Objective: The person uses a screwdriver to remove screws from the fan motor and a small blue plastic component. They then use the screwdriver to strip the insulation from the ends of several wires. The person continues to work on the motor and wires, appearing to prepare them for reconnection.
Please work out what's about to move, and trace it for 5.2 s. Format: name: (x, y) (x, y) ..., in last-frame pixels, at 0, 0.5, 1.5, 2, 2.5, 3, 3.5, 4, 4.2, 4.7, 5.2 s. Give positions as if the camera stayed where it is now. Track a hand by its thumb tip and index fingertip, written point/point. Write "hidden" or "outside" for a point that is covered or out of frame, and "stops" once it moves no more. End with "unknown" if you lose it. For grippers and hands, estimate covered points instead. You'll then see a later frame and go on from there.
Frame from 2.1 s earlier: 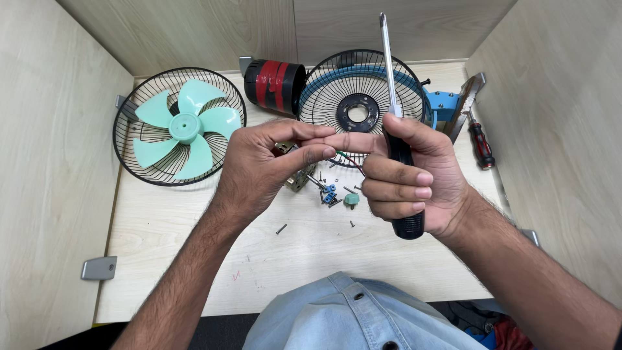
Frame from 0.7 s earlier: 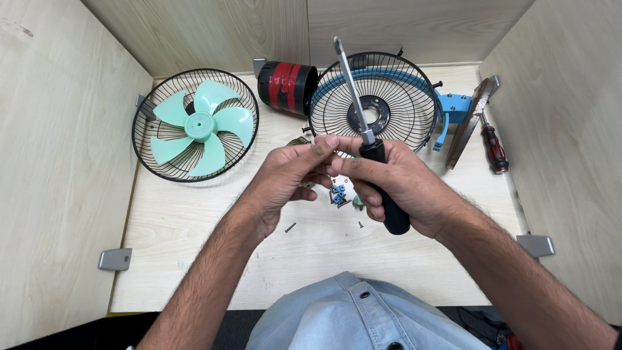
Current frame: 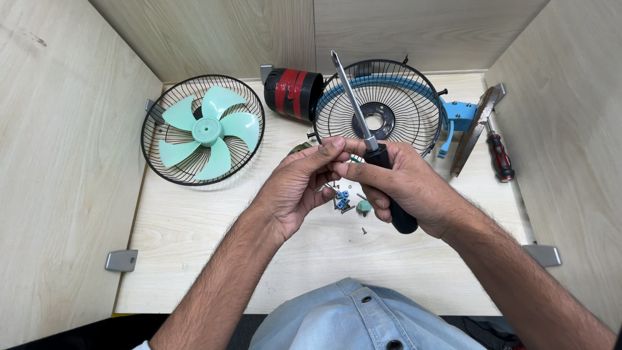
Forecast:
black-handled screwdriver: (376, 156) (379, 151) (367, 156) (360, 162) (353, 168) (364, 158) (350, 171) (362, 162) (358, 168) (355, 173) (359, 170)
left hand: (331, 140)/(342, 162) (329, 136)/(340, 161) (324, 142)/(328, 158) (321, 146)/(331, 157) (318, 146)/(321, 158) (324, 138)/(335, 166) (316, 145)/(324, 165) (317, 142)/(337, 167) (320, 142)/(337, 163) (322, 146)/(334, 163) (326, 153)/(333, 168)
right hand: (344, 162)/(340, 177) (348, 159)/(333, 141) (336, 169)/(327, 163) (333, 174)/(329, 170) (333, 180)/(331, 149) (340, 164)/(328, 167) (329, 187)/(327, 181) (340, 169)/(319, 150) (332, 178)/(327, 180) (329, 186)/(328, 178) (331, 182)/(327, 170)

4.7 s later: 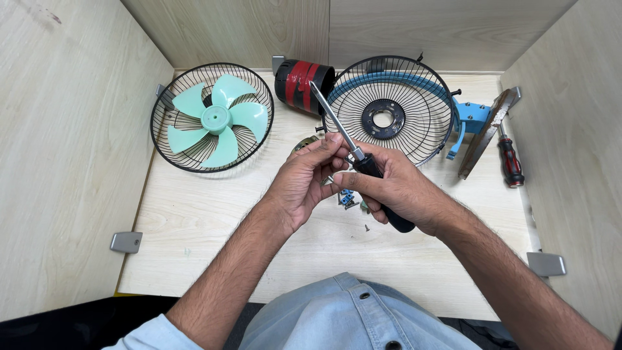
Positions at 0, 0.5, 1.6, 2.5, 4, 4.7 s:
black-handled screwdriver: (364, 163) (369, 161) (370, 164) (374, 160) (398, 137) (386, 136)
left hand: (333, 134)/(344, 153) (337, 141)/(342, 158) (336, 146)/(343, 157) (342, 140)/(343, 162) (347, 114)/(352, 124) (349, 109)/(355, 129)
right hand: (338, 174)/(337, 167) (340, 170)/(336, 159) (346, 173)/(342, 139) (349, 168)/(348, 163) (377, 123)/(346, 100) (356, 142)/(339, 113)

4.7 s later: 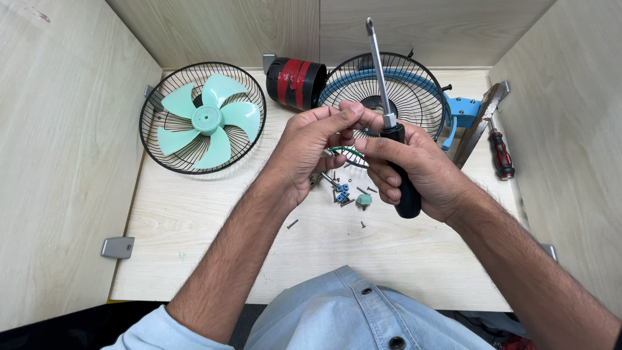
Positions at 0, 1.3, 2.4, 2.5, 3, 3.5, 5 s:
black-handled screwdriver: (393, 132) (383, 151) (372, 155) (374, 152) (370, 153) (359, 154) (346, 161)
left hand: (354, 106)/(359, 126) (342, 132)/(346, 152) (340, 136)/(342, 150) (340, 135)/(342, 147) (339, 135)/(341, 149) (327, 136)/(331, 153) (319, 133)/(327, 147)
right hand: (364, 139)/(344, 111) (357, 161)/(347, 139) (342, 165)/(341, 131) (347, 160)/(341, 129) (346, 161)/(338, 134) (335, 165)/(330, 159) (325, 173)/(320, 138)

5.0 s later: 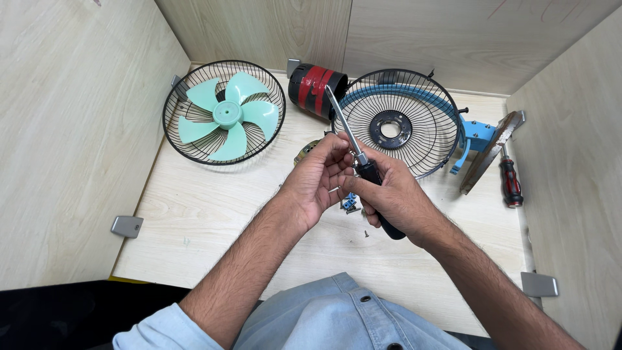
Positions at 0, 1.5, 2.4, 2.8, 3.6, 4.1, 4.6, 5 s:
black-handled screwdriver: (366, 169) (378, 164) (373, 162) (375, 163) (383, 164) (395, 158) (405, 152) (391, 161)
left hand: (344, 139)/(348, 153) (352, 142)/(353, 159) (347, 135)/(355, 150) (349, 139)/(352, 157) (359, 140)/(363, 156) (360, 139)/(364, 154) (359, 130)/(366, 154) (358, 133)/(361, 155)
right hand: (346, 178)/(343, 144) (356, 173)/(352, 137) (354, 173)/(350, 136) (355, 173)/(353, 134) (359, 172)/(358, 131) (370, 162)/(358, 133) (382, 150)/(359, 132) (367, 166)/(355, 136)

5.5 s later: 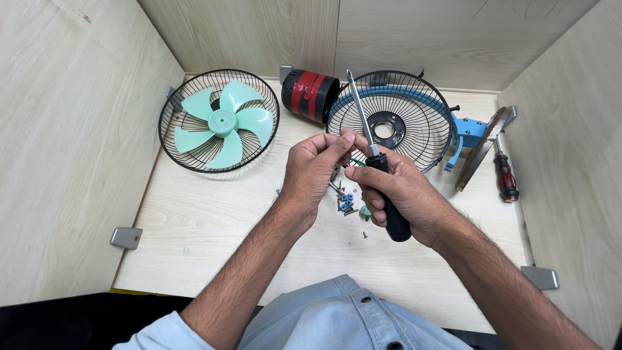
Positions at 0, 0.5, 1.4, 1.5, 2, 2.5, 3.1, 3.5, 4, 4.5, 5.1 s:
black-handled screwdriver: (377, 162) (381, 162) (380, 169) (380, 168) (382, 166) (386, 165) (386, 167) (386, 171) (372, 177) (383, 166) (372, 178)
left hand: (348, 134)/(351, 154) (350, 138)/(355, 153) (354, 145)/(360, 163) (354, 145)/(360, 164) (355, 146)/(359, 167) (356, 144)/(361, 164) (355, 148)/(360, 168) (356, 151)/(360, 168) (351, 154)/(354, 168) (352, 148)/(356, 167) (346, 154)/(354, 167)
right hand: (352, 167)/(342, 144) (356, 166)/(347, 135) (356, 174)/(351, 162) (355, 173)/(351, 169) (356, 171)/(353, 171) (359, 170)/(356, 169) (365, 174)/(358, 161) (359, 178)/(359, 182) (360, 185)/(355, 146) (361, 175)/(356, 154) (347, 183)/(352, 148)

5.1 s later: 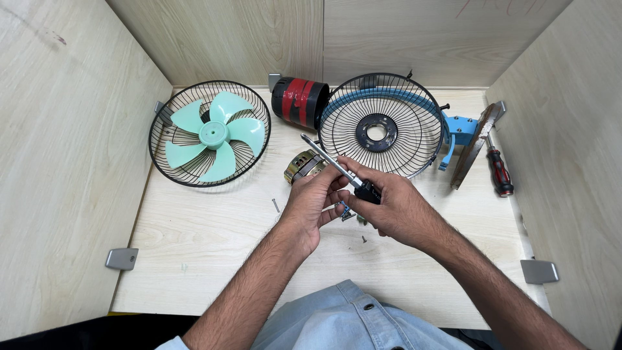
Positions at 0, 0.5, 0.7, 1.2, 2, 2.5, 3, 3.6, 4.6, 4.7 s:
black-handled screwdriver: (363, 189) (365, 186) (365, 186) (363, 190) (372, 185) (380, 175) (397, 160) (356, 197) (367, 191) (362, 194)
left hand: (336, 165)/(345, 178) (336, 165)/(345, 176) (339, 166)/(344, 179) (337, 174)/(343, 182) (347, 167)/(352, 177) (348, 161)/(352, 177) (346, 147)/(351, 162) (340, 165)/(337, 178) (321, 192)/(319, 190) (308, 191)/(296, 177)
right hand: (339, 196)/(342, 160) (346, 199)/(343, 169) (344, 199)/(341, 161) (340, 200)/(344, 162) (352, 196)/(349, 173) (360, 184)/(350, 170) (376, 159)/(346, 138) (356, 214)/(345, 159) (361, 208)/(361, 199) (361, 212)/(365, 210)

